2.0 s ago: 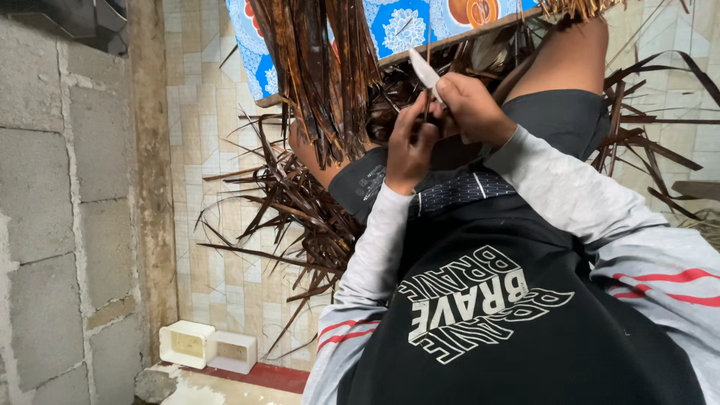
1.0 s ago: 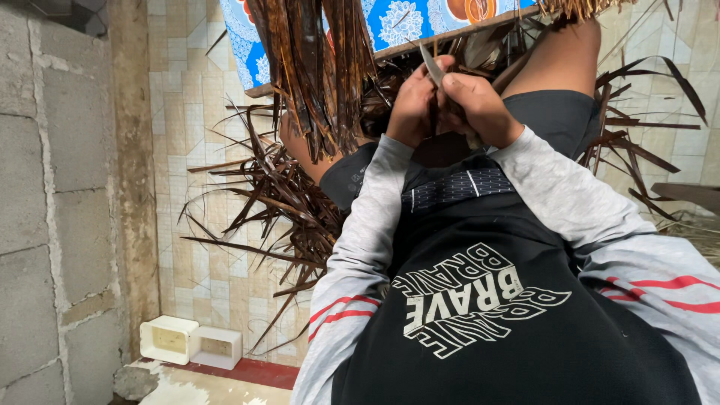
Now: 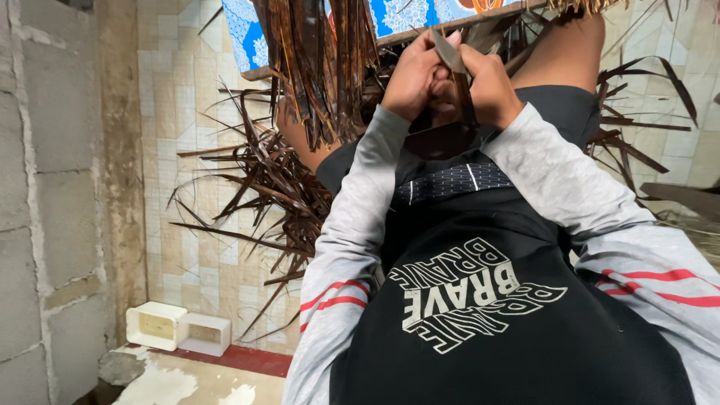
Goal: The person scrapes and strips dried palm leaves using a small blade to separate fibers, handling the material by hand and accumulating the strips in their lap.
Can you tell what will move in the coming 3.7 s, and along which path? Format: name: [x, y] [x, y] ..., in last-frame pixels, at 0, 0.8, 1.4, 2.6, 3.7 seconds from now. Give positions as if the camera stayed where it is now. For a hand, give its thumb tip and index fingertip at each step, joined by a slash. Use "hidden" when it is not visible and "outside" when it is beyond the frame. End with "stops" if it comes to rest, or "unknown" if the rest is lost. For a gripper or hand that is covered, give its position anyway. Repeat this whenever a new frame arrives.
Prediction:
small knife: [457, 68] [447, 103] [443, 36] [439, 79] [415, 98]
thin palm leaf rib: [448, 77] [436, 44] [441, 50] [427, 67] [429, 82]
left hand: [459, 35]/[443, 48] outside/[421, 8] [443, 36]/[439, 32] [435, 22]/[425, 41] [442, 35]/[423, 50]
right hand: [434, 83]/[447, 75] [431, 113]/[450, 119] [450, 41]/[459, 62] [444, 92]/[455, 100] [425, 96]/[444, 110]

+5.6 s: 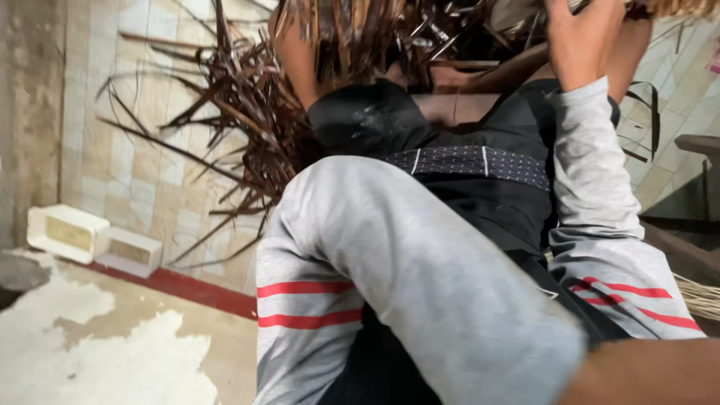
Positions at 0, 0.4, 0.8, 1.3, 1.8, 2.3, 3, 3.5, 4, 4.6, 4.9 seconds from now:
small knife: hidden hidden [487, 40] [452, 60] [442, 69] [444, 71] [449, 70] [450, 80] [447, 81] [447, 74] [447, 65]
dried brown palm leaf: hidden hidden hidden [370, 23] [453, 33] [457, 40] [466, 41] [469, 51] [463, 55] [453, 54] [446, 54]
left hand: [519, 157]/[561, 147] [517, 220]/[548, 209] [360, 63]/[357, 25] [363, 44]/[375, 41] [433, 71]/[435, 74] [434, 79]/[438, 83] [441, 74]/[442, 77] [443, 76]/[438, 97] [441, 74]/[449, 73] [439, 79]/[434, 96] [436, 90]/[433, 105]

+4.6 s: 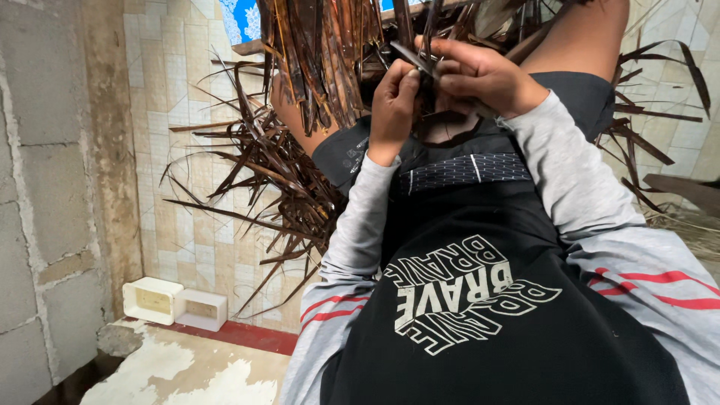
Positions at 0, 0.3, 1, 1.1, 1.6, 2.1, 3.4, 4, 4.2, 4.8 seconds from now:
small knife: [423, 65] [423, 56] [466, 34] [466, 31] [497, 25] [459, 28] [452, 36] [455, 36] [487, 27] [471, 27]
dried brown palm leaf: [425, 45] [418, 46] [428, 54] [427, 54] [466, 41] [448, 34] [440, 41] [441, 49] [454, 46] [457, 33]
left hand: [414, 72]/[413, 90] [412, 84]/[412, 99] [421, 97]/[414, 113] [418, 103]/[416, 117] [410, 90]/[407, 64] [446, 42]/[446, 55] [437, 53]/[441, 60] [433, 77]/[437, 78] [438, 94]/[436, 101] [453, 52]/[456, 46]
right hand: [443, 83]/[420, 42] [435, 72]/[416, 45] [452, 17]/[458, 27] [452, 10]/[458, 31] outside/[486, 17] [455, 32]/[449, 4] [455, 40]/[430, 12] [459, 43]/[436, 12] [484, 13]/outside [470, 29]/outside

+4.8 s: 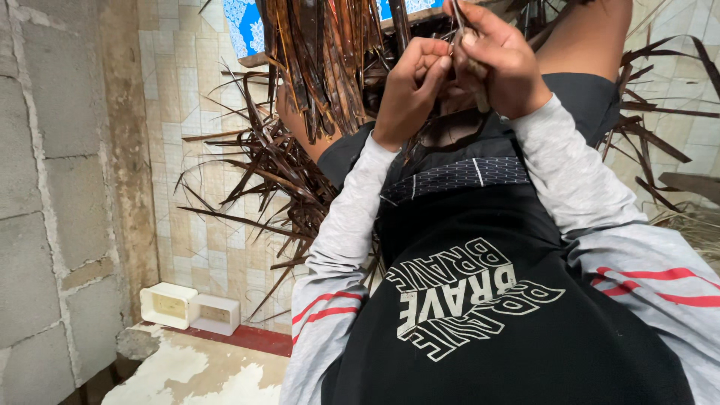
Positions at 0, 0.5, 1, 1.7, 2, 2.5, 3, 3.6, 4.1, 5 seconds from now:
small knife: [466, 36] [497, 30] [489, 26] [432, 41] [493, 36] [460, 37] [470, 38] [462, 48] [462, 58] [477, 55]
dried brown palm leaf: [452, 43] [440, 39] [438, 13] [430, 30] [434, 40] [427, 37] [433, 44] [425, 46] [421, 50] [433, 49]
left hand: [449, 61]/[452, 55] [421, 80]/[426, 71] [425, 12]/[443, 11] [412, 28]/[427, 33] [412, 80]/[420, 70] [412, 68]/[422, 61] [412, 84]/[418, 78] [404, 75]/[408, 65] [402, 73]/[406, 63] [406, 75]/[411, 66]
right hand: [464, 38]/[445, 4] [493, 2]/[492, 19] outside/[488, 9] [440, 47]/[414, 10] [489, 5]/[491, 25] [462, 28]/[427, 15] [477, 32]/[443, 11] [466, 47]/[437, 25] [465, 47]/[435, 44] [483, 38]/[444, 25]

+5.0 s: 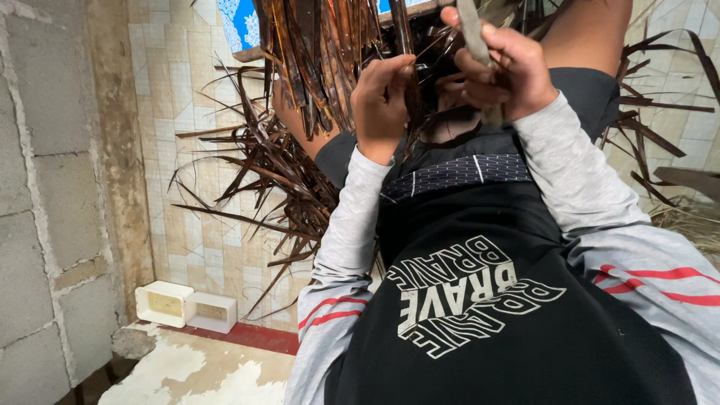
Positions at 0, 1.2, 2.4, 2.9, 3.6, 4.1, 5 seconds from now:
small knife: [478, 47] [486, 47] [485, 45] [471, 55] [488, 50] [479, 44] [461, 59]
dried brown palm leaf: [433, 42] [441, 51] [444, 50] [443, 57] [449, 48] [448, 52] [439, 68]
left hand: [405, 68]/[410, 59] [410, 80]/[416, 72] [416, 71]/[423, 65] [427, 72]/[428, 61] [420, 70]/[425, 71] [429, 71]/[434, 72] [430, 72]/[431, 74]
right hand: [484, 30]/[444, 17] [495, 29]/[458, 16] [494, 34]/[455, 20] [482, 48]/[442, 31] [494, 29]/[457, 12] [490, 34]/[453, 22] [472, 46]/[436, 44]

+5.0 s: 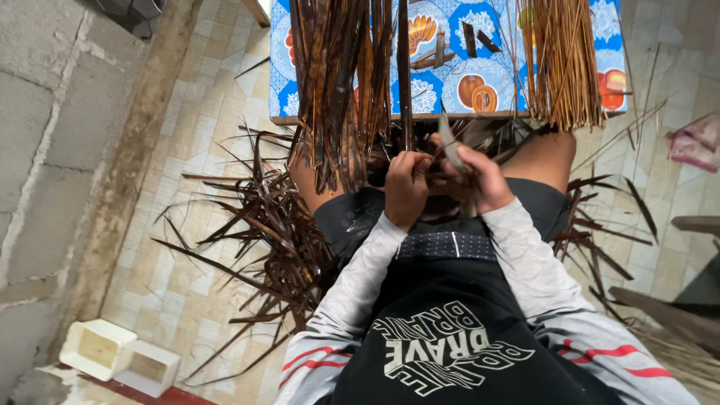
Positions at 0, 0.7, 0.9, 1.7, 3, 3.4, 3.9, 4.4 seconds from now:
small knife: [452, 154] [441, 151] [440, 156] [425, 167] [443, 165] [442, 169] [450, 148] [462, 140]
dried brown palm leaf: [435, 156] [433, 155] [429, 157] [414, 158] [429, 168] [431, 171] [437, 166] [444, 164]
left hand: [428, 158]/[429, 159] [432, 155]/[431, 155] [438, 156]/[422, 154] [411, 136]/[414, 135] [425, 173]/[426, 183] [428, 175]/[425, 182] [428, 178]/[430, 186] [435, 183]/[429, 194]
right hand: [461, 146]/[435, 139] [449, 153]/[431, 148] [448, 159]/[431, 149] [426, 176]/[418, 163] [447, 169]/[430, 152] [435, 171]/[420, 160] [456, 152]/[438, 145] [467, 143]/[446, 138]

